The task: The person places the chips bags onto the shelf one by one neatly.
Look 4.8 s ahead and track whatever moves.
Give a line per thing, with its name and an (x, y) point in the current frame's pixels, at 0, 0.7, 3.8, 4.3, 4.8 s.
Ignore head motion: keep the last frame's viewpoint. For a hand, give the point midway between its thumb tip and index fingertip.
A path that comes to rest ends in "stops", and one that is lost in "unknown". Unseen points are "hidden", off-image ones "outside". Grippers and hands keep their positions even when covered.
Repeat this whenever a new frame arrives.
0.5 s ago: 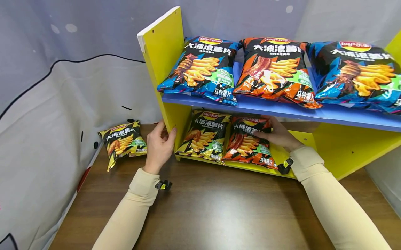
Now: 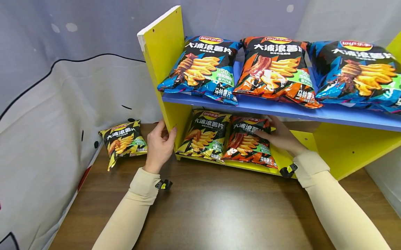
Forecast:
yellow and black chips bag: (123, 142) (123, 142) (125, 142) (128, 150) (139, 164)
left hand: (176, 123) (176, 123) (120, 142) (125, 151) (139, 165)
right hand: (259, 120) (310, 132) unknown

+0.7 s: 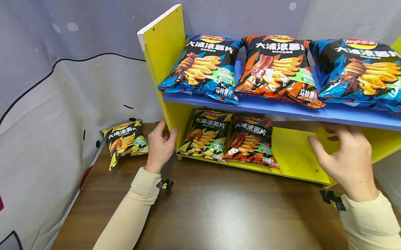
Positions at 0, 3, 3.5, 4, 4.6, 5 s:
yellow and black chips bag: (125, 141) (126, 142) (130, 150) (140, 164) (212, 196) (242, 206)
left hand: (177, 123) (121, 142) (126, 151) (140, 165) (202, 189) (229, 193)

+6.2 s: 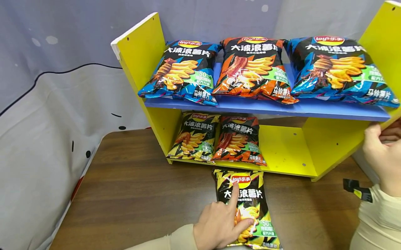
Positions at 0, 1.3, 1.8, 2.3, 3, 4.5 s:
yellow and black chips bag: (244, 209) (244, 210) (244, 210) (243, 210) (241, 216) (284, 144)
left hand: (245, 197) (151, 125) (159, 129) stops
right hand: (379, 120) (376, 119) (314, 162) (255, 186) (247, 203) (296, 128)

